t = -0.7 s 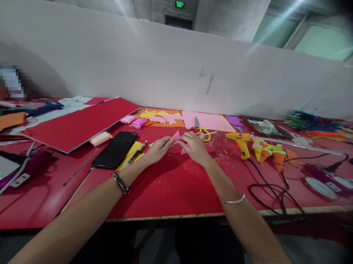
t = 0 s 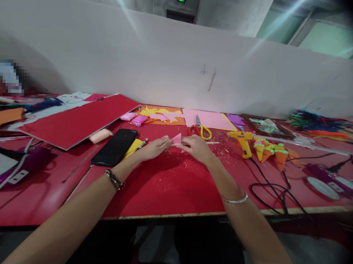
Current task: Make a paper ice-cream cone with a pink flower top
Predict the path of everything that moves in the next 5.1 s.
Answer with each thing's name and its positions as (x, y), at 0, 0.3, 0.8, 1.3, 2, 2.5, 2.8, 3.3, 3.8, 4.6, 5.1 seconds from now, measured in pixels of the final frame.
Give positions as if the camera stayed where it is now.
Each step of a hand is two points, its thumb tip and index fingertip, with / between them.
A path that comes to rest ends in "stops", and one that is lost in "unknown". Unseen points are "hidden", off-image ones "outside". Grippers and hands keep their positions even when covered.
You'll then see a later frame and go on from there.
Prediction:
left hand: (173, 141)/(168, 150) (172, 141)/(169, 150) (172, 144)/(170, 143) (174, 142)/(171, 147) (173, 140)/(170, 148) (173, 136)/(168, 148) (171, 135)/(166, 146) (172, 136)/(171, 141) (172, 137)/(169, 144) (174, 138)/(171, 149) (172, 135)/(168, 148)
right hand: (176, 146)/(184, 148) (176, 146)/(179, 147) (178, 143)/(181, 147) (177, 145)/(180, 150) (176, 144)/(170, 143) (175, 144)/(169, 141) (175, 144)/(171, 138) (179, 141)/(176, 148) (176, 144)/(173, 146) (175, 147)/(175, 153) (175, 144)/(176, 146)

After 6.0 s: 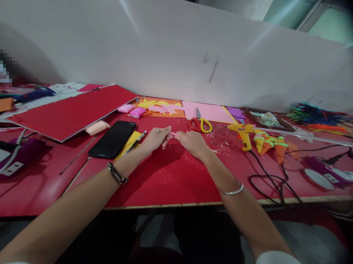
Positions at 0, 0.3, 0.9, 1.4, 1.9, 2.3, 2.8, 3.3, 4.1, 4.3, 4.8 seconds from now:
pink paper petal stack: (172, 135) (174, 135) (174, 134) (177, 131) (174, 126) (170, 125) (175, 136) stops
pink paper petal stack: hidden hidden hidden (188, 141) (188, 141) (188, 141) (191, 144) (186, 134) (179, 126) (179, 126) (177, 129)
thin wooden stick: (193, 144) (195, 142) (196, 140) (195, 135) (198, 130) (194, 131) (194, 131) (195, 126) (186, 128) (185, 130) (179, 133)
left hand: (172, 127)/(169, 140) (172, 128)/(168, 141) (172, 127)/(170, 140) (172, 128)/(171, 140) (169, 129)/(167, 136) (167, 130)/(163, 135) (169, 136)/(164, 136) (184, 148)/(177, 135) (174, 132)/(172, 141) stops
right hand: (175, 137)/(179, 137) (176, 138)/(180, 137) (177, 137)/(181, 137) (180, 136)/(182, 131) (194, 130)/(192, 130) (194, 133)/(191, 136) (192, 132)/(188, 133) (192, 126)/(187, 123) (183, 129)/(181, 129) (182, 130)/(181, 130) (179, 134)/(179, 140)

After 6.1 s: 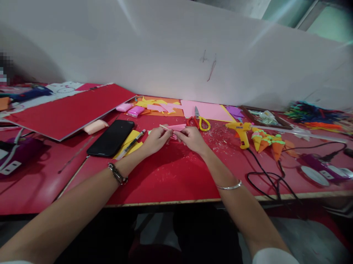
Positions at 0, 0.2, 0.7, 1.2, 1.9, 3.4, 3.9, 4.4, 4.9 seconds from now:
pink paper petal stack: (177, 128) (177, 128) (174, 130) (177, 129) (172, 131) stops
thin wooden stick: (178, 133) (178, 134) (178, 135) (177, 132) (176, 133) (179, 135) (187, 138) (183, 137) (186, 137)
left hand: (172, 130)/(167, 142) (170, 126)/(168, 142) (168, 124)/(166, 139) (172, 126)/(165, 138) (167, 126)/(164, 139) (169, 125)/(164, 136) (168, 126)/(164, 139) (172, 131)/(172, 133) (169, 127)/(163, 139)
right hand: (175, 132)/(179, 142) (174, 132)/(179, 143) (172, 135)/(172, 136) (172, 132)/(174, 143) (171, 135)/(169, 130) (174, 132)/(172, 140) (173, 135)/(175, 134) (174, 134)/(178, 145) (173, 135)/(174, 139)

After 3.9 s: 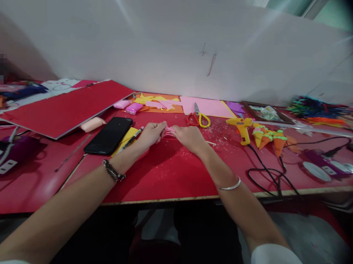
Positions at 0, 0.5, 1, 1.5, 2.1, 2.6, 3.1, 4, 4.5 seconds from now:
pink paper petal stack: (170, 130) (172, 130) (169, 129) (170, 130) (171, 130) (169, 130) (170, 127) (172, 125) (167, 120)
thin wooden stick: (186, 134) (182, 133) (185, 134) (191, 135) (189, 134) (190, 136) (185, 133) (179, 122) (180, 121)
left hand: (166, 122)/(162, 135) (170, 127)/(170, 130) (167, 123)/(161, 136) (167, 120)/(162, 136) (168, 122)/(165, 136) (166, 121)/(164, 137) (164, 120)/(163, 132) (170, 125)/(168, 122) (163, 122)/(162, 122)
right hand: (172, 132)/(173, 130) (173, 131)/(177, 142) (171, 132)/(173, 136) (174, 131)/(175, 129) (173, 131)/(175, 130) (171, 130)/(174, 128) (173, 131)/(174, 129) (177, 127)/(173, 122) (182, 128)/(178, 116)

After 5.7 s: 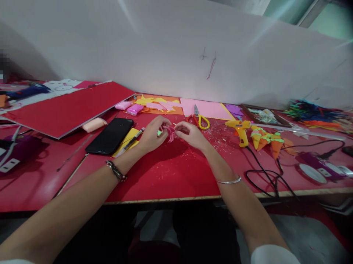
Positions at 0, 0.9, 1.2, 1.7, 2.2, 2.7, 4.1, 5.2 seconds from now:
pink paper petal stack: (171, 137) (167, 135) (167, 134) (171, 134) (170, 133) (168, 134) (169, 130) (174, 132)
pink paper petal stack: (169, 128) (175, 129) (175, 127) (180, 123) (178, 130) (180, 136) (185, 124) (186, 124)
left hand: (165, 130)/(170, 127) (173, 135)/(173, 127) (172, 134)/(172, 131) (166, 127)/(166, 125) (167, 139)/(168, 129) (163, 128)/(163, 128) (171, 133)/(166, 135) (169, 132)/(172, 123)
right hand: (176, 133)/(174, 130) (181, 130)/(180, 131) (182, 129)/(182, 131) (187, 126)/(187, 128) (186, 128)/(183, 128) (183, 131)/(183, 131) (185, 124)/(186, 124) (187, 125)/(187, 123)

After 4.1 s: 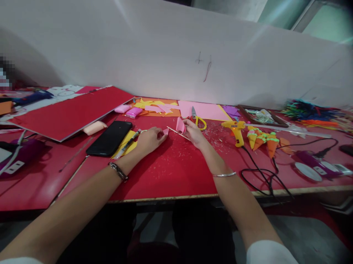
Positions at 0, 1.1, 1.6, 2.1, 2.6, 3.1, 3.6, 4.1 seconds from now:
pink paper petal stack: (166, 132) (171, 134) (171, 134) (170, 135) (161, 128) (165, 143) (164, 135) (163, 133)
pink paper petal stack: (180, 125) (182, 126) (181, 126) (181, 126) (180, 126) (178, 140) stops
left hand: (168, 135)/(163, 136) (166, 134)/(169, 124) (167, 135)/(170, 131) (166, 136)/(166, 133) (158, 127)/(158, 127) (161, 140)/(161, 141) (158, 135)/(159, 133) (157, 134)/(158, 131)
right hand: (181, 125)/(182, 125) (183, 126)/(183, 125) (183, 126)/(184, 126) (183, 126)/(184, 125) (182, 127)/(183, 126) (184, 136)/(179, 134) (217, 132)/(217, 131) (232, 132)/(244, 124)

